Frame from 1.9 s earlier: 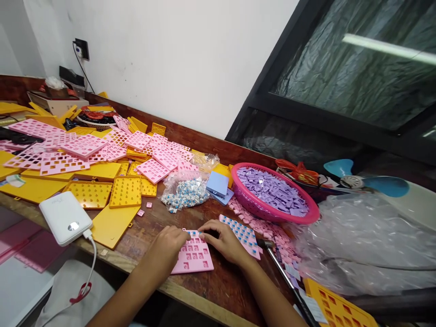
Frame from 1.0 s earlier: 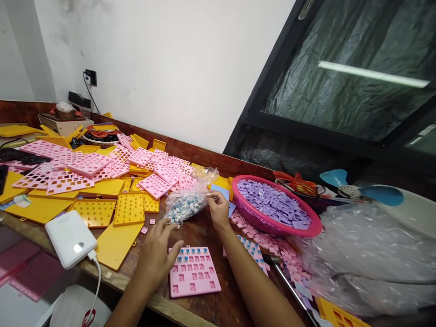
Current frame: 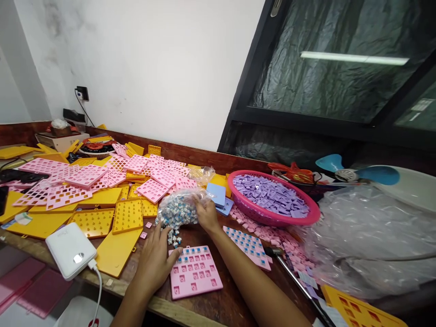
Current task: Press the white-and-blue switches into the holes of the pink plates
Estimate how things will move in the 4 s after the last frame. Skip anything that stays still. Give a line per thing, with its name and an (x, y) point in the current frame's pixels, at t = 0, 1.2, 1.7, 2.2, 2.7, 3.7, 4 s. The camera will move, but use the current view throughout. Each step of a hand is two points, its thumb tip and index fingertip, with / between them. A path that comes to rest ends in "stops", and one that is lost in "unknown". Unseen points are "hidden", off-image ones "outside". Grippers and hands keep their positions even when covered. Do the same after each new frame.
clear plastic bag of switches: (181, 208) (193, 207) stops
left hand: (178, 246)/(172, 229) (174, 242)/(176, 235) (163, 249)/(172, 240) (163, 249)/(165, 248) (172, 266)/(177, 266) (176, 268)/(175, 271) (176, 266)/(175, 276)
right hand: (195, 194)/(192, 197) (211, 192)/(220, 186) (214, 231)/(209, 228) (203, 246)/(204, 243) (189, 264)/(188, 259) (190, 259)/(190, 262) (198, 240)/(197, 242)

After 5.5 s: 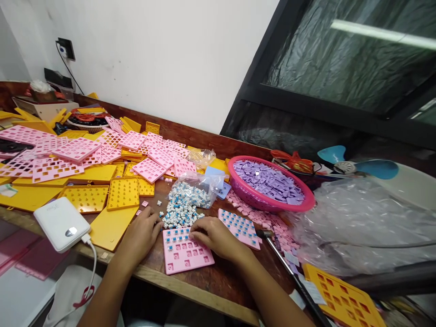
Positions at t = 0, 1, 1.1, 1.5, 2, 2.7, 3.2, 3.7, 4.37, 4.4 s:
white-and-blue switch: hidden (158, 236) (159, 235) (173, 244) hidden hidden hidden hidden hidden hidden
white-and-blue switch: hidden hidden hidden hidden hidden (200, 222) (202, 223) (194, 236) hidden hidden
left hand: (162, 221)/(162, 226) (160, 235)/(165, 236) (161, 236)/(164, 237) (173, 246)/(181, 247) (180, 246)/(183, 252) (176, 242)/(177, 247) (178, 244)/(179, 248) (176, 241)/(177, 248) (182, 244)/(183, 248) (183, 245)/(183, 248)
right hand: (190, 234)/(190, 236) (194, 237)/(191, 238) (193, 236)/(191, 238) (191, 237)/(189, 238) (203, 218)/(198, 217) (204, 223)/(202, 223) (203, 228)/(199, 221) (194, 239)/(193, 235) (197, 236)/(190, 234) (196, 235)/(189, 234)

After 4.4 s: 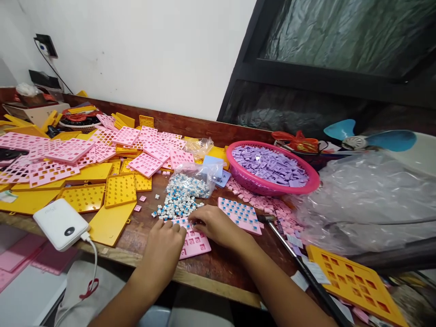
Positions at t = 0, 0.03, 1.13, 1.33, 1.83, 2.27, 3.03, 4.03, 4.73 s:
left hand: (182, 236)/(183, 239) (182, 236)/(183, 240) (159, 224)/(164, 224) (168, 242)/(170, 245) (174, 245)/(172, 246) (173, 238)/(171, 246) (153, 218)/(161, 214) (173, 230)/(180, 233) (176, 235)/(187, 235)
right hand: (197, 226)/(189, 225) (197, 226)/(189, 225) (207, 208)/(204, 209) (206, 218)/(204, 216) (203, 219)/(200, 218) (206, 216)/(205, 216) (192, 226)/(197, 227) (199, 228)/(197, 230) (195, 228)/(194, 230)

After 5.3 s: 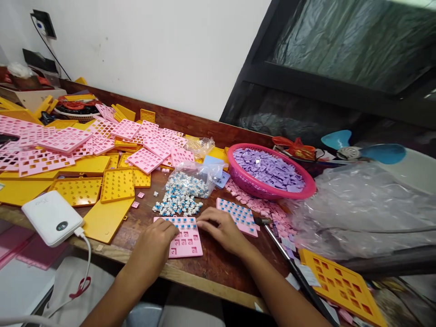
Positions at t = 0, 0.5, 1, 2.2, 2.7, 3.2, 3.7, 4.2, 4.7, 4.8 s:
pink plate with square holes: (180, 237) (181, 234) (181, 234) (176, 235) (174, 235) (171, 237) (171, 236) (173, 234) stops
white-and-blue switch: hidden (209, 215) (192, 232) hidden hidden hidden hidden hidden hidden hidden
left hand: (172, 233)/(178, 236) (172, 232)/(178, 234) (175, 229)/(178, 235) (155, 213)/(163, 209) (153, 210)/(157, 210) (149, 224)/(159, 221) (156, 251)/(157, 264) (159, 248)/(159, 263) (157, 248)/(162, 257) (157, 249)/(161, 257)
right hand: (200, 218)/(197, 220) (207, 216)/(206, 214) (192, 236)/(189, 233) (194, 233)/(193, 234) (194, 232)/(191, 232) (164, 206)/(168, 206) (176, 233)/(172, 231) (178, 235)/(172, 232) (180, 231)/(175, 229) (180, 231)/(176, 229)

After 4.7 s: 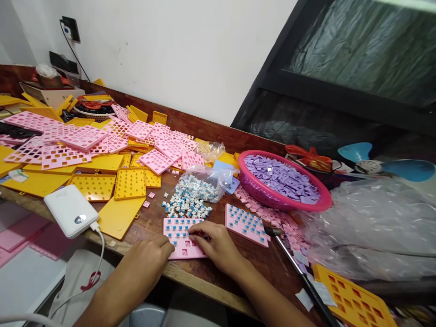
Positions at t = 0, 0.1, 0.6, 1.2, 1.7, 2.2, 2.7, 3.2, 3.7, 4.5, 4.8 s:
left hand: (168, 251)/(173, 260) (169, 251)/(172, 260) (169, 253)/(173, 261) (171, 250)/(177, 253) (162, 215)/(175, 207) (171, 222)/(178, 215) (184, 240)/(195, 233) (190, 245)/(200, 240) (190, 242)/(198, 243) (188, 240)/(194, 241) (177, 222)/(180, 219)
right hand: (191, 235)/(186, 234) (192, 235)/(187, 234) (194, 235)/(188, 240) (209, 219)/(201, 211) (206, 217)/(206, 216) (206, 227)/(202, 224) (201, 237)/(191, 231) (201, 235)/(194, 232) (196, 235)/(195, 237) (208, 218)/(204, 216) (211, 216)/(208, 217)

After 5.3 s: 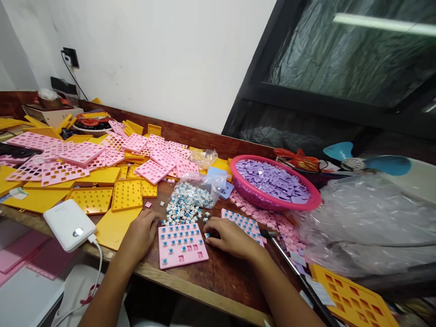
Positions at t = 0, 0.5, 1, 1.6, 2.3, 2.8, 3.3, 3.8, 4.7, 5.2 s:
white-and-blue switch: hidden hidden hidden hidden hidden hidden hidden (202, 225) (209, 235) (202, 247)
left hand: (159, 220)/(165, 220) (181, 257)/(190, 259) (181, 255)/(185, 261) (181, 254)/(182, 261) (163, 222)/(172, 220) (160, 220)/(168, 220) (177, 232)/(182, 228) (199, 245)/(202, 248) (195, 242)/(197, 243) (195, 241)/(197, 244)
right hand: (209, 239)/(207, 235) (194, 246)/(194, 242) (190, 253)/(189, 251) (188, 249)/(187, 249) (190, 246)/(188, 247) (190, 246)/(187, 250) (210, 220)/(203, 216) (205, 227)/(203, 225) (208, 240)/(205, 235) (199, 256)/(200, 247)

